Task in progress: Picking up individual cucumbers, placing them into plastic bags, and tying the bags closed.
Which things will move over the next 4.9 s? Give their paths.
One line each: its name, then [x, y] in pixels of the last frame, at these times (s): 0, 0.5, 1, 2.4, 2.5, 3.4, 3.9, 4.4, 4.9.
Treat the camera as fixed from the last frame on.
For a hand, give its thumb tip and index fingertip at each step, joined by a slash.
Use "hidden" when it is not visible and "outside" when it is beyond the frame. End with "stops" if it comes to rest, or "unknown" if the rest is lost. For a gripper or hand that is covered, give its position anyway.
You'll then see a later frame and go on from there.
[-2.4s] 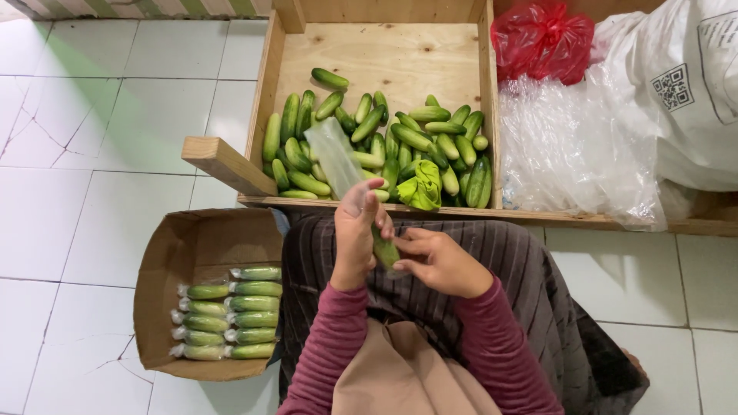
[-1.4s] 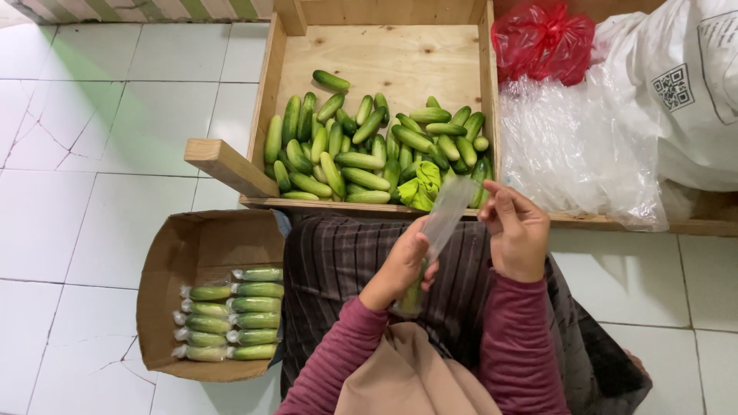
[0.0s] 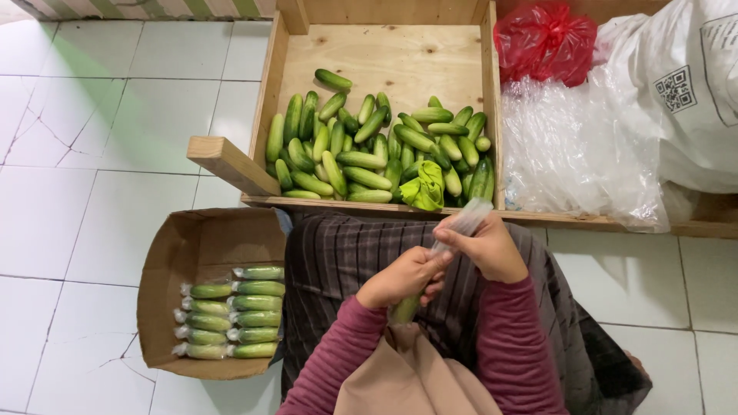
cucumber in clear plastic bag: [408, 300] [412, 277] [402, 251] [413, 230] [416, 231] [426, 242] [421, 257] [418, 246] [418, 237]
left hand: [454, 253]/[435, 279] [431, 249]/[439, 257] [406, 244]/[407, 236] [404, 202]/[402, 201] [404, 205]/[403, 203] [428, 226]/[418, 217] [420, 225]/[409, 224] [422, 229]/[415, 221] [411, 218]/[409, 211]
right hand: [429, 233]/[433, 222] [469, 207]/[462, 211] [460, 208]/[456, 204] [404, 219]/[404, 220] [404, 218]/[402, 219] [441, 206]/[431, 205] [419, 220]/[413, 205] [421, 219]/[418, 221] [419, 211]/[416, 209]

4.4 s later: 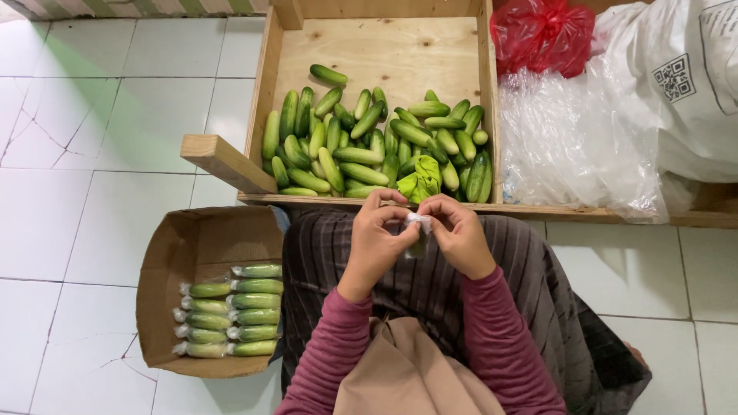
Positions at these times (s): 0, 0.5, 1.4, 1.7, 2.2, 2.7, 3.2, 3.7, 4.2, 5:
cucumber in clear plastic bag: [416, 241] [417, 232] [404, 260] [402, 267] [417, 255] [424, 262] [400, 236] [333, 239] [264, 240] [230, 272]
left hand: [420, 224]/[414, 215] [409, 213]/[407, 206] [411, 216]/[408, 206] [414, 223]/[409, 212] [414, 216]/[407, 207] [425, 231]/[421, 212] [386, 213]/[360, 189] [297, 225]/[277, 210] [250, 282]/[245, 280] [250, 286]/[227, 288]
right hand: [419, 214]/[416, 216] [417, 206]/[414, 204] [408, 221]/[406, 207] [414, 222]/[411, 212] [423, 206]/[415, 204] [429, 203]/[425, 208] [405, 224]/[390, 221] [343, 253]/[337, 238] [273, 251]/[269, 248] [232, 277]/[234, 267]

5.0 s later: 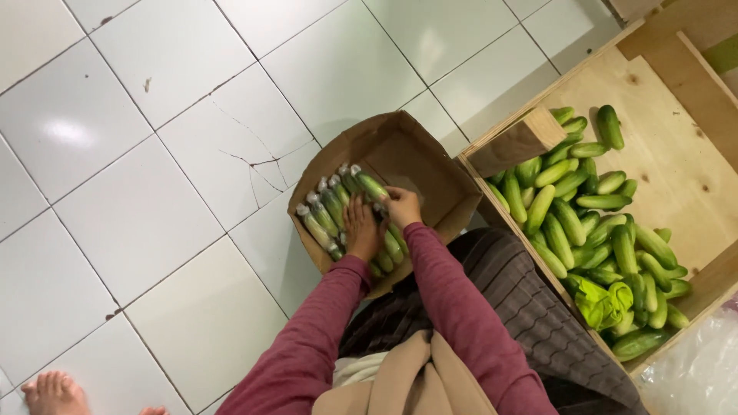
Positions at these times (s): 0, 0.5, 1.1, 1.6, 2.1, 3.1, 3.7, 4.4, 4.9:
lime green cloth: [604, 303] [604, 303] [604, 303] [604, 303] [604, 303] [634, 347] [619, 341] [593, 319] [591, 315]
left hand: [389, 222]/[372, 205] [382, 223]/[375, 201] [385, 225]/[375, 187] [397, 218]/[382, 193] [558, 247]/[570, 238] [634, 293]/[638, 284] [645, 314]/[631, 293] [561, 276]/[560, 275] [554, 270]/[564, 271]
right hand: [377, 197]/[382, 188] [381, 201]/[380, 180] [381, 208]/[385, 180] [475, 235]/[474, 219] [620, 321]/[619, 312] [642, 366]/[651, 362] [627, 360]/[636, 355] [591, 329]/[616, 321] [591, 324]/[608, 320]

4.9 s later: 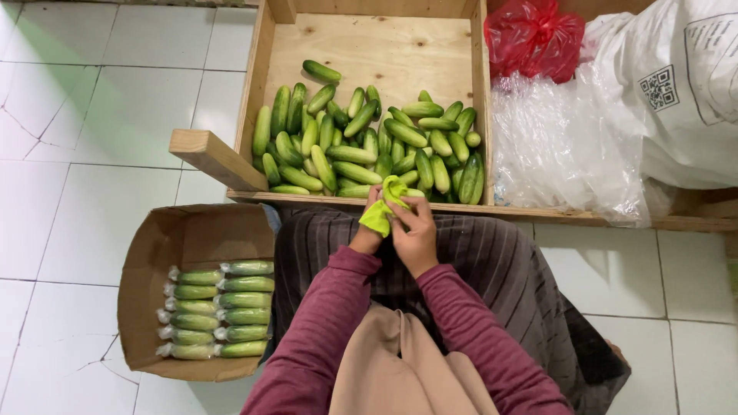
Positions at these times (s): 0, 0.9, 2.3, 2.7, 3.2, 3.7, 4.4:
lime green cloth: [383, 207] [407, 198] [375, 217] [369, 225] [376, 218] [385, 214] [385, 213]
green cucumber: [389, 205] [400, 213] [382, 203] [383, 204] [381, 212] [381, 220] [379, 221]
left hand: [377, 193]/[384, 186] [400, 200]/[403, 192] [378, 191]/[384, 180] [377, 192]/[385, 181] [379, 195]/[386, 185] [386, 196]/[394, 192] [382, 192]/[395, 191]
right hand: [389, 213]/[388, 201] [411, 206]/[410, 192] [387, 229]/[374, 212] [382, 236]/[367, 221] [387, 228]/[382, 210] [397, 219]/[392, 201] [398, 215]/[389, 201]

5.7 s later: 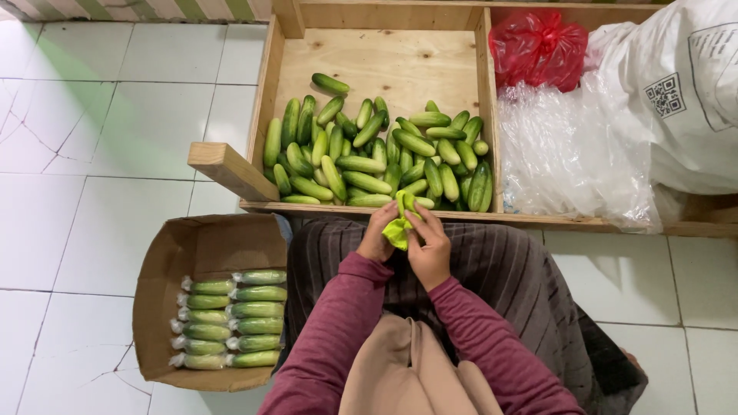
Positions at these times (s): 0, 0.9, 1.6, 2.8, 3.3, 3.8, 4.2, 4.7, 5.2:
lime green cloth: [400, 222] [385, 233] [388, 229] [376, 240] [385, 231] [397, 223] [384, 231] [443, 196] [449, 191]
green cucumber: [395, 222] [398, 216] [390, 220] [381, 218] [387, 222] [392, 222] [381, 219] [394, 220] [455, 215]
left hand: [401, 204]/[406, 197] [396, 202]/[405, 203] [393, 201]/[398, 206] [373, 203]/[385, 196] [386, 201]/[394, 195] [391, 202]/[402, 195] [374, 199]/[383, 193] [384, 201]/[394, 196] [460, 185]/[455, 179]
right hand: [410, 228]/[406, 212] [396, 242]/[387, 226] [401, 233]/[392, 218] [391, 244]/[376, 235] [395, 239]/[391, 223] [407, 227]/[401, 212] [395, 235]/[388, 224] [439, 210]/[444, 194] [447, 216]/[445, 209]

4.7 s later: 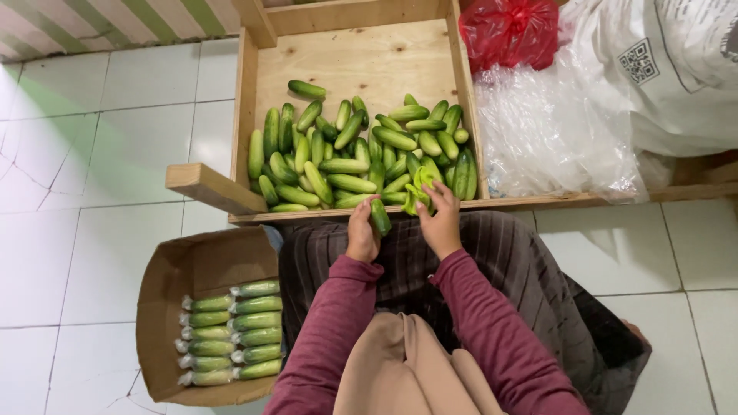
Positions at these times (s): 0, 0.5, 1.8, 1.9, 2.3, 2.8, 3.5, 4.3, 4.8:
green cucumber: [379, 217] [439, 205] hidden hidden hidden hidden [464, 200] [441, 226] [453, 209]
clear plastic bag: hidden hidden hidden hidden [485, 132] [492, 140] [436, 209] [394, 237] [394, 241]
left hand: [367, 200]/[377, 194] [439, 175]/[434, 169] [490, 166]/[475, 169] [496, 174]/[482, 178] [494, 179]/[480, 159] [480, 188]/[483, 177] [416, 269]/[417, 253] [382, 229]/[370, 234] [395, 237]/[388, 234]
right hand: [420, 203]/[423, 186] [430, 207]/[429, 201] [532, 280]/[529, 270] [528, 281]/[526, 271] [477, 212]/[476, 204] [449, 211]/[449, 203] [444, 211]/[460, 194] [422, 232]/[438, 212] [455, 223]/[457, 190]

